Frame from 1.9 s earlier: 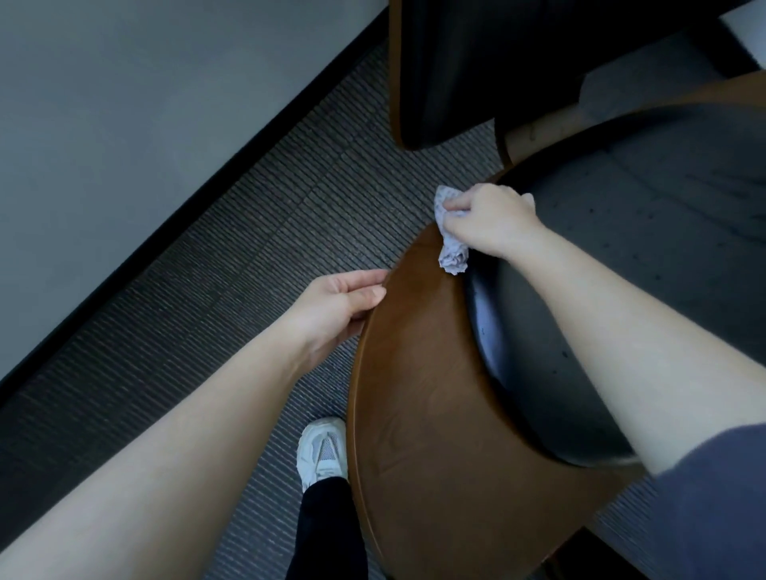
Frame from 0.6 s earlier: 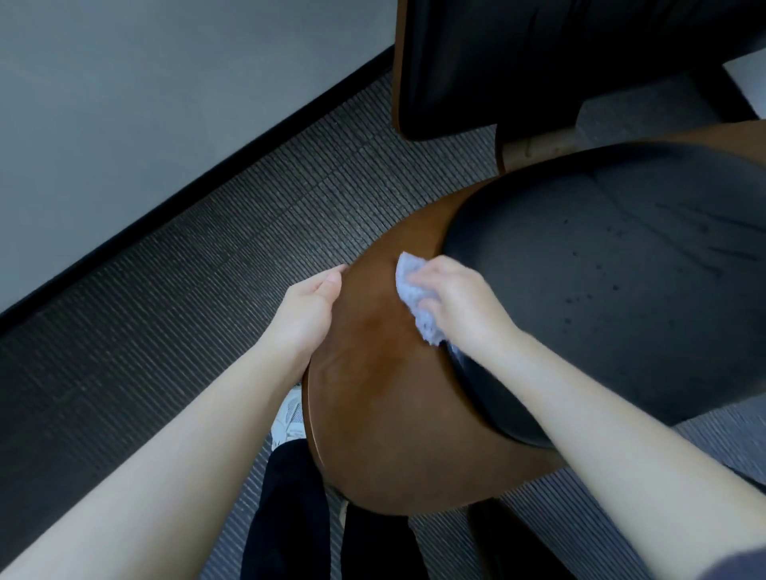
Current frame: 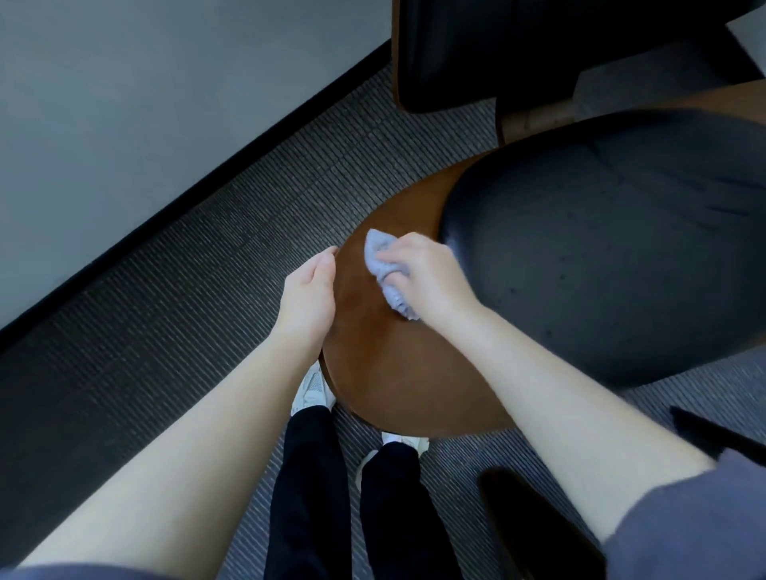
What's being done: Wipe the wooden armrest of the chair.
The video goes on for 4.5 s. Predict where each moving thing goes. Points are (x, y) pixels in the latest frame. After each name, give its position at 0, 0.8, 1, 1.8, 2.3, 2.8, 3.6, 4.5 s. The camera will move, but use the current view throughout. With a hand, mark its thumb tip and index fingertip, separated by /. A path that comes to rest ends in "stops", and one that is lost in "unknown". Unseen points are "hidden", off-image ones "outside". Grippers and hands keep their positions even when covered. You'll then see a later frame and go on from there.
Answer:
small pale dotted cleaning cloth: (385, 271) (419, 312) (371, 328) (523, 426) (432, 332) (420, 211) (355, 341) (482, 244)
left hand: (330, 249)/(343, 245) (324, 268)/(356, 289) (328, 286)/(339, 303) (320, 295)/(345, 310) (326, 291)/(345, 298) (342, 233)/(358, 234) (322, 291)/(329, 272) (371, 359)/(295, 372)
right hand: (383, 276)/(387, 281) (426, 314)/(426, 329) (388, 338)/(371, 323) (532, 425)/(527, 406) (442, 349)/(435, 348) (428, 234)/(414, 220) (371, 344)/(345, 329) (492, 232)/(468, 238)

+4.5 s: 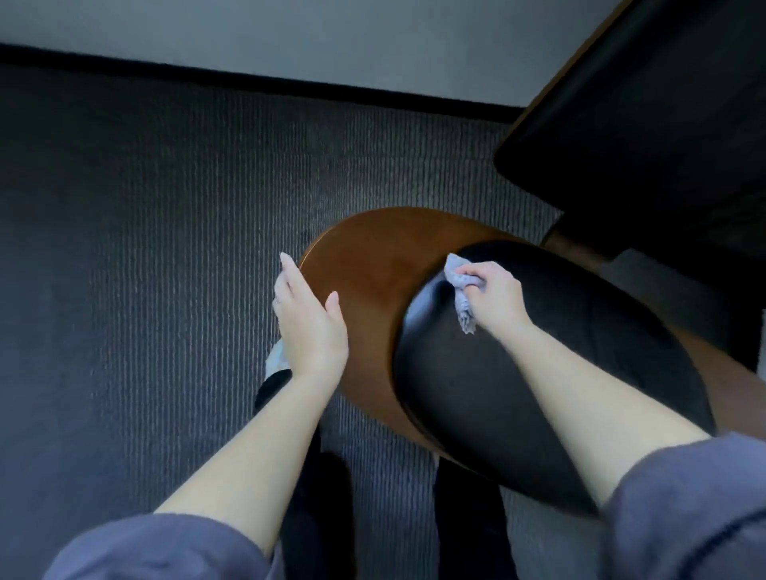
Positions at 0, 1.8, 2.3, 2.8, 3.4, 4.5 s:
small pale dotted cleaning cloth: (461, 286) (429, 280) (400, 327) (421, 399) (446, 405) (446, 455)
right hand: (473, 284)/(456, 275) (451, 275)/(436, 275) (413, 335)/(395, 337) (432, 395)/(403, 399) (458, 396)/(429, 395) (470, 464)/(465, 471)

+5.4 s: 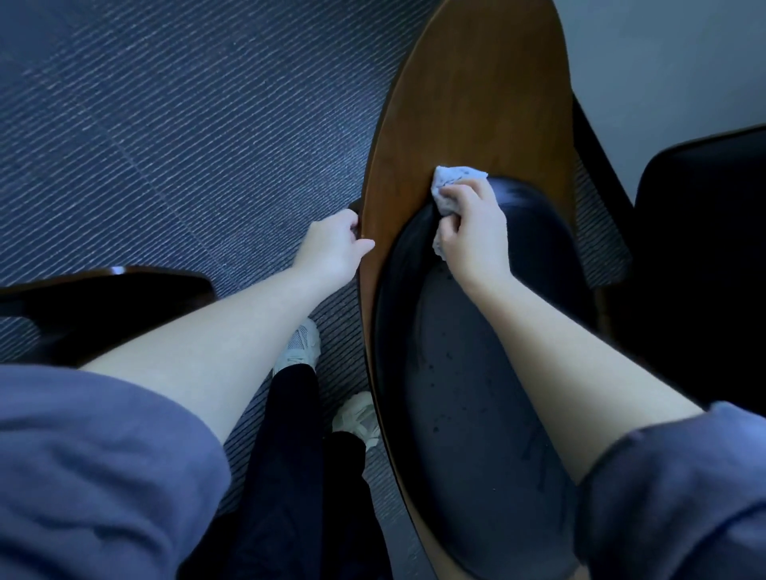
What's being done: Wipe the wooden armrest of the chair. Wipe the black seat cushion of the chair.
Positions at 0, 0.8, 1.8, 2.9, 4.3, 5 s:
small pale dotted cleaning cloth: (452, 195) (501, 185) (580, 252) (579, 277) (631, 262) hidden
left hand: (369, 234)/(358, 232) (402, 214)/(404, 185) (578, 212)/(616, 193) (563, 239)/(548, 252) (473, 192)/(525, 164) unknown
right hand: (460, 216)/(447, 190) (524, 196)/(512, 161) (611, 238)/(596, 239) (617, 262)/(595, 263) (637, 277)/(657, 261) unknown

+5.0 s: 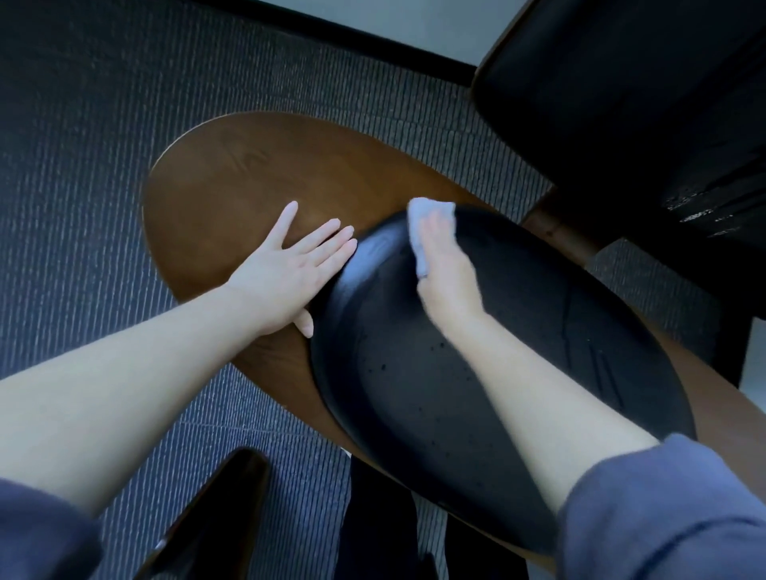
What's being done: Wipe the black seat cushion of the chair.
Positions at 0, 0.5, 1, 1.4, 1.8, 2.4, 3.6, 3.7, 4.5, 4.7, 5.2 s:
small pale dotted cleaning cloth: hidden hidden (467, 217) (457, 214) (480, 208) (409, 227) (349, 374) (382, 423) (387, 297) (405, 272) (477, 236)

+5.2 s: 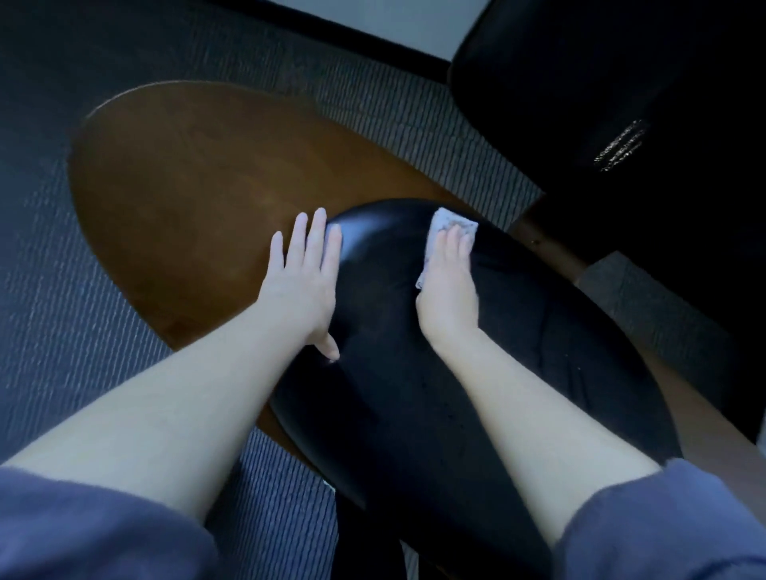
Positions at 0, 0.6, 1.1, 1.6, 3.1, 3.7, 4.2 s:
small pale dotted cleaning cloth: (448, 234) (455, 246) (455, 237) (489, 256) (511, 260) (428, 261) (428, 269)
left hand: (340, 355)/(326, 224) (352, 350)/(328, 219) (367, 325)/(415, 217) (366, 329)/(407, 219) (366, 327)/(409, 215) (364, 321)/(413, 224) (309, 321)/(370, 223)
right hand: (423, 283)/(441, 224) (462, 283)/(467, 239) (441, 286)/(465, 232) (476, 301)/(496, 249) (517, 277)/(518, 251) (425, 268)/(420, 264) (429, 290)/(427, 268)

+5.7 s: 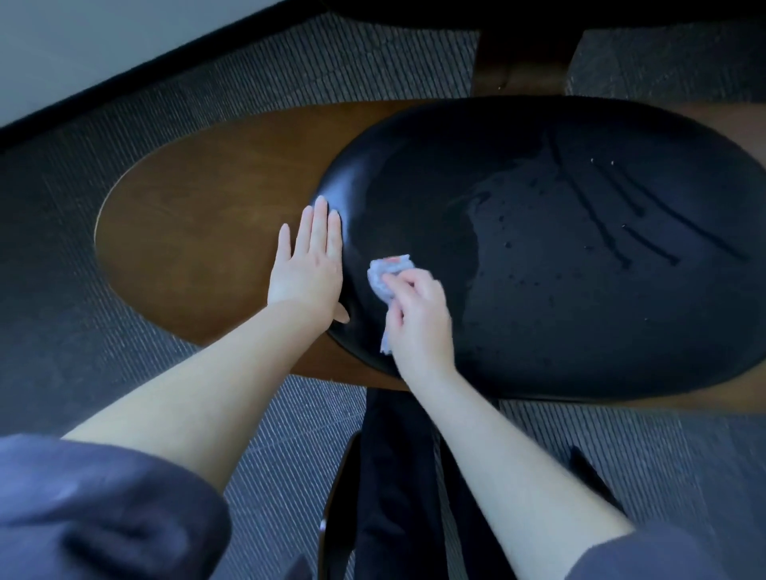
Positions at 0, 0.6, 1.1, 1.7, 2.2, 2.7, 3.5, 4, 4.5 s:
small pale dotted cleaning cloth: (389, 285) (454, 315) (461, 313) (470, 361) (446, 363) (392, 370) (516, 279) (461, 185) (370, 212)
left hand: (348, 307)/(329, 207) (350, 314)/(332, 207) (375, 326)/(381, 225) (377, 321)/(382, 225) (374, 331)/(335, 219) (338, 331)/(318, 231) (409, 295)/(383, 213) (407, 316)/(328, 265) (409, 336)/(323, 309)
right hand: (404, 307)/(388, 278) (468, 330)/(451, 306) (468, 334)/(459, 306) (490, 379)/(465, 367) (450, 376)/(437, 363) (415, 371)/(399, 375) (549, 287)/(510, 281) (483, 177)/(455, 184) (399, 209)/(364, 204)

